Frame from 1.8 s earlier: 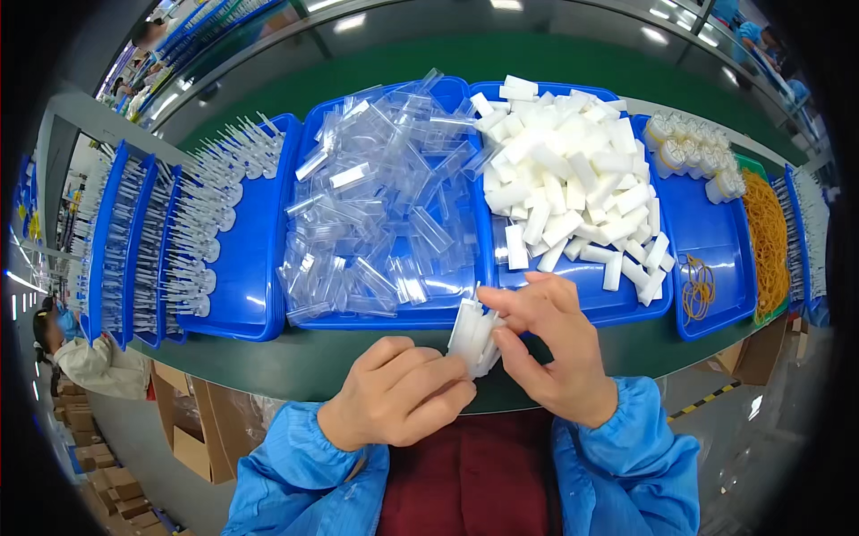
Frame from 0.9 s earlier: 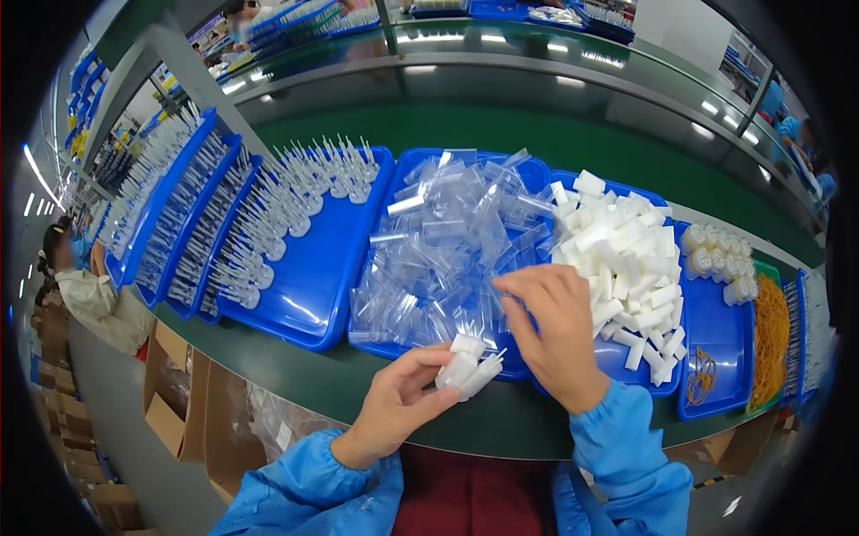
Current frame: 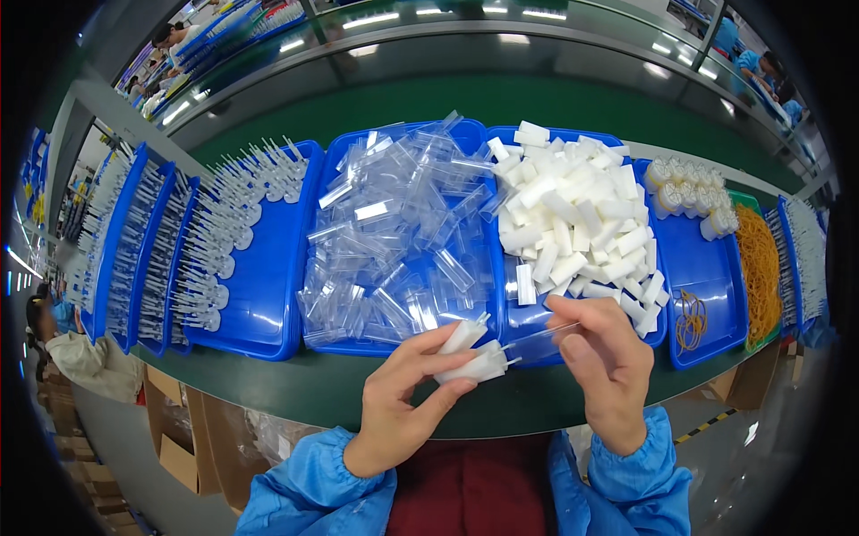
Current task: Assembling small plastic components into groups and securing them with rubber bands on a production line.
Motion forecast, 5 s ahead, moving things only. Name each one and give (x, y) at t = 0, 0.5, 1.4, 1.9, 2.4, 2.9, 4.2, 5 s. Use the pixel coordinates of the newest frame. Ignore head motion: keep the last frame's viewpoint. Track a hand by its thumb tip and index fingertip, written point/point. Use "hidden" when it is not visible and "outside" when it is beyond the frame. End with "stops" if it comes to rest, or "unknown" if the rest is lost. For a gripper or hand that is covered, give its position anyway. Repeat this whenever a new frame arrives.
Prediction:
white foam and plastic pronged assembly: (468, 355) (474, 356) (479, 368) (489, 374) (433, 359) (420, 349) (467, 363) (480, 373)
clear plastic sleeve: (540, 340) (524, 354) (515, 365) (505, 386) hidden hidden hidden hidden
clear plastic sleeve: hidden hidden hidden hidden hidden hidden (508, 358) (489, 387)
left hand: (468, 385)/(469, 352) (468, 385)/(469, 352) (473, 385)/(480, 359) (462, 409)/(451, 380) (422, 389)/(420, 348) (401, 373)/(399, 336) (464, 382)/(465, 361) (460, 410)/(455, 359)
right hand: (560, 345)/(556, 304) (519, 368)/(525, 325) (510, 380)/(512, 351) (499, 402)/(519, 352) (466, 359)/(459, 320) (463, 285)/(448, 251) (495, 373)/(516, 338) (492, 405)/(506, 359)

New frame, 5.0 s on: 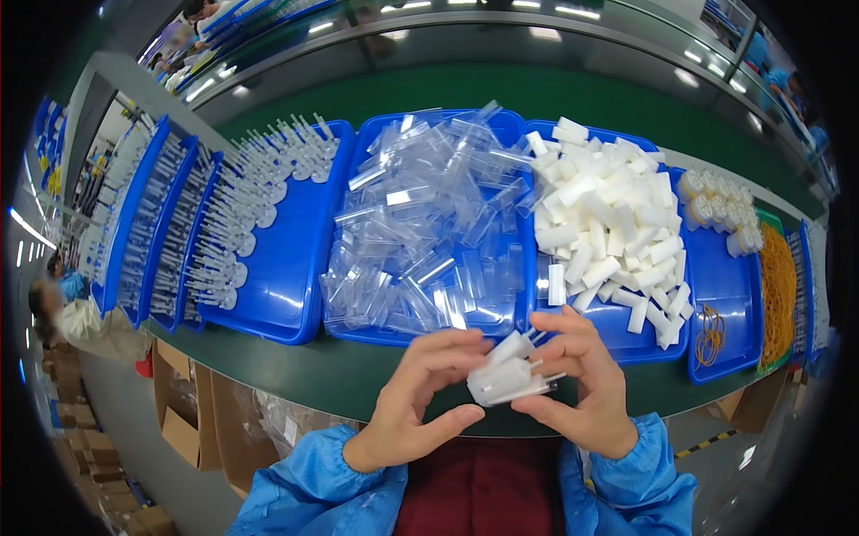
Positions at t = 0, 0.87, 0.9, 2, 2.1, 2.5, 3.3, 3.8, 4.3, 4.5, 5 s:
white foam and plastic pronged assembly: (505, 373) (434, 341) (435, 338) (459, 344) (469, 345) (478, 353) (481, 347) (500, 361) (427, 348) (429, 346) (451, 356)
clear plastic sleeve: hidden (471, 288) (463, 286) (512, 329) (516, 334) (528, 348) (511, 334) hidden hidden hidden hidden
left hand: (481, 409)/(481, 357) (430, 368)/(429, 335) (432, 367)/(431, 333) (457, 374)/(462, 338) (464, 376)/(471, 340) (475, 382)/(482, 348) (484, 387)/(479, 329) (482, 395)/(476, 333) (420, 369)/(415, 332) (422, 366)/(421, 328) (449, 385)/(448, 352)
right hand: (514, 406)/(532, 360) (480, 301)/(477, 258) (477, 303)/(473, 260) (514, 330)/(525, 278) (513, 341)/(523, 292) (514, 359)/(532, 326) (503, 364)/(532, 288) (498, 389)/(510, 329) (515, 312)/(522, 266) (491, 314)/(491, 278) (504, 306)/(517, 253)

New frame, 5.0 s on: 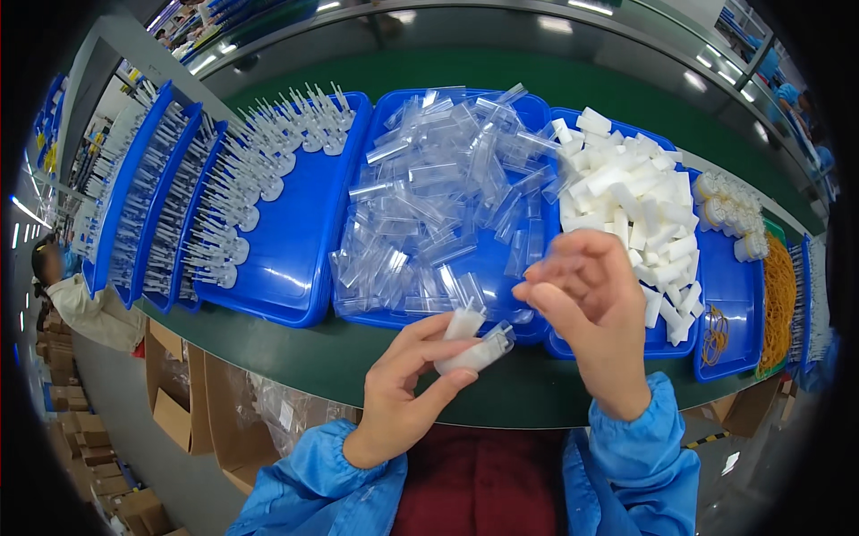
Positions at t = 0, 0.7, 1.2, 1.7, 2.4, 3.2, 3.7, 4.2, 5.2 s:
white foam and plastic pronged assembly: (470, 343) (498, 355) (503, 350) (497, 350) (503, 348) (515, 345) (470, 350) (437, 324) (496, 351)
clear plastic sleeve: (532, 289) (549, 350) (549, 339) (542, 349) (540, 347) hidden hidden hidden hidden
left hand: (467, 374)/(468, 339) (495, 380)/(501, 349) (500, 377)/(503, 348) (499, 370)/(497, 348) (497, 375)/(505, 341) (506, 389)/(489, 317) (459, 373)/(455, 338) (435, 351)/(425, 315) (494, 376)/(498, 342)
right hand: (534, 293)/(549, 239) (522, 356)/(558, 324) (529, 349)/(562, 312) (518, 359)/(553, 331) (524, 363)/(551, 327) (502, 375)/(538, 306) (508, 360)/(530, 292) (508, 291)/(501, 258) (541, 354)/(554, 315)

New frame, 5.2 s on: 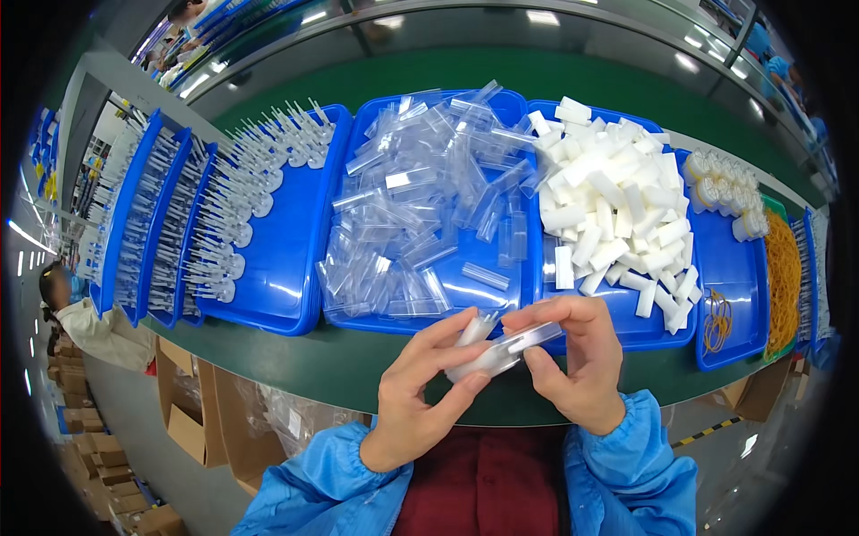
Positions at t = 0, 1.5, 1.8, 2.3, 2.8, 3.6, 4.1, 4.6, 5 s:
white foam and plastic pronged assembly: (481, 350) (499, 345) (512, 357) (527, 398) (539, 386) (496, 363) (538, 386) (501, 409) (525, 401)
clear plastic sleeve: (526, 339) (509, 344) hidden hidden hidden hidden hidden hidden hidden
yellow rubber band: hidden hidden hidden hidden (712, 312) (575, 352) (518, 382) (567, 338) (505, 404)
left hand: (481, 374)/(483, 341) (474, 364)/(454, 300) (496, 378)/(500, 327) (543, 420)/(551, 367) (565, 417)/(557, 396) (536, 362)/(524, 346) (545, 396)/(541, 360) (551, 418)/(550, 363) (543, 403)/(542, 311)
right hand: (526, 350)/(536, 311) (497, 374)/(518, 298) (508, 389)/(511, 313) (524, 424)/(536, 362) (711, 298)/(717, 288) (665, 351)/(663, 354) (515, 424)/(533, 337) (600, 291)/(634, 226) (509, 429)/(545, 345)

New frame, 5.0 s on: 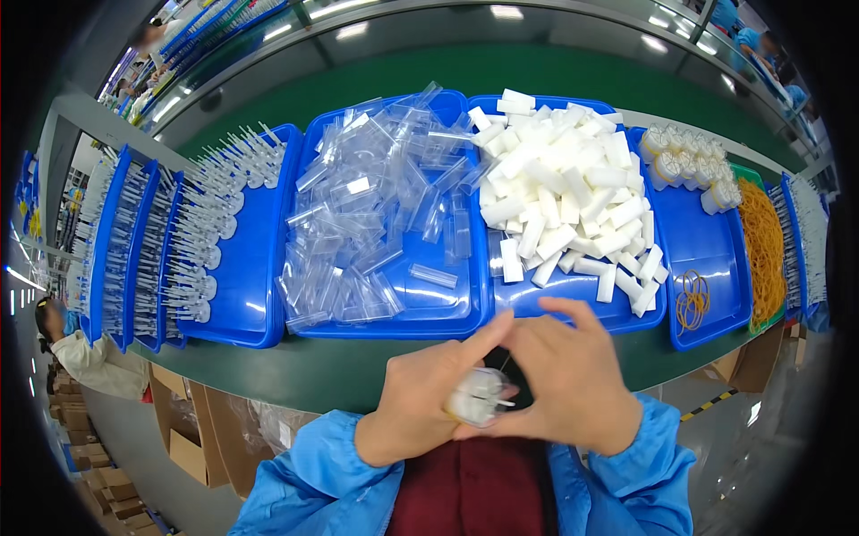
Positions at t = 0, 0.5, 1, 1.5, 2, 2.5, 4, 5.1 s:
white foam and plastic pronged assembly: (479, 397) (428, 370) (500, 388) (497, 390) (507, 374) (496, 396) (519, 376) (553, 389)
yellow rubber band: (459, 401) (469, 366) (475, 386) (495, 396) (506, 379) (495, 400) (506, 376) (543, 398)
left hand: (503, 397)/(486, 306) (449, 381)/(460, 347) (500, 388)/(492, 294) (482, 440)/(478, 342) (492, 429)/(473, 323) (481, 439)/(481, 353) (484, 417)/(463, 327) (517, 443)/(520, 356)
right hand: (466, 425)/(494, 340) (522, 438)/(499, 311) (469, 402)/(485, 363) (499, 439)/(507, 344) (504, 427)/(520, 326) (498, 439)/(503, 355) (532, 383)/(514, 337) (543, 409)/(538, 350)

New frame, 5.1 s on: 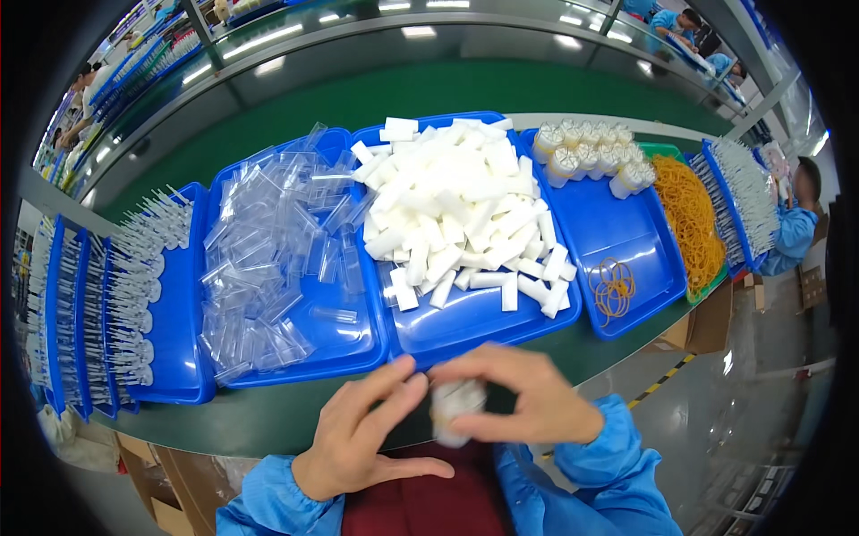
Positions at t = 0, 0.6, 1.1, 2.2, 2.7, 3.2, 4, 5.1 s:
white foam and plastic pronged assembly: (458, 409) (625, 186) (606, 190) stops
white plastic base with prongs: hidden hidden (151, 262) (307, 393) (399, 386) (392, 383) (405, 407) (378, 389)
white foam wedge: hidden hidden hidden (439, 330) (419, 363) (443, 356) (427, 357) (396, 379)
left hand: (447, 461)/(420, 381) (280, 375)/(257, 347) (163, 284)/(155, 277) (308, 416)/(307, 404) (407, 407)/(404, 388) (390, 412)/(399, 399) (403, 439)/(407, 428) (379, 410)/(382, 389)
right hand: (459, 427)/(441, 371) (628, 185)/(634, 167) (361, 332)/(344, 314) (434, 331)/(421, 295) (410, 376)/(398, 338) (454, 349)/(422, 314) (441, 344)/(436, 327) (503, 316)/(489, 303)

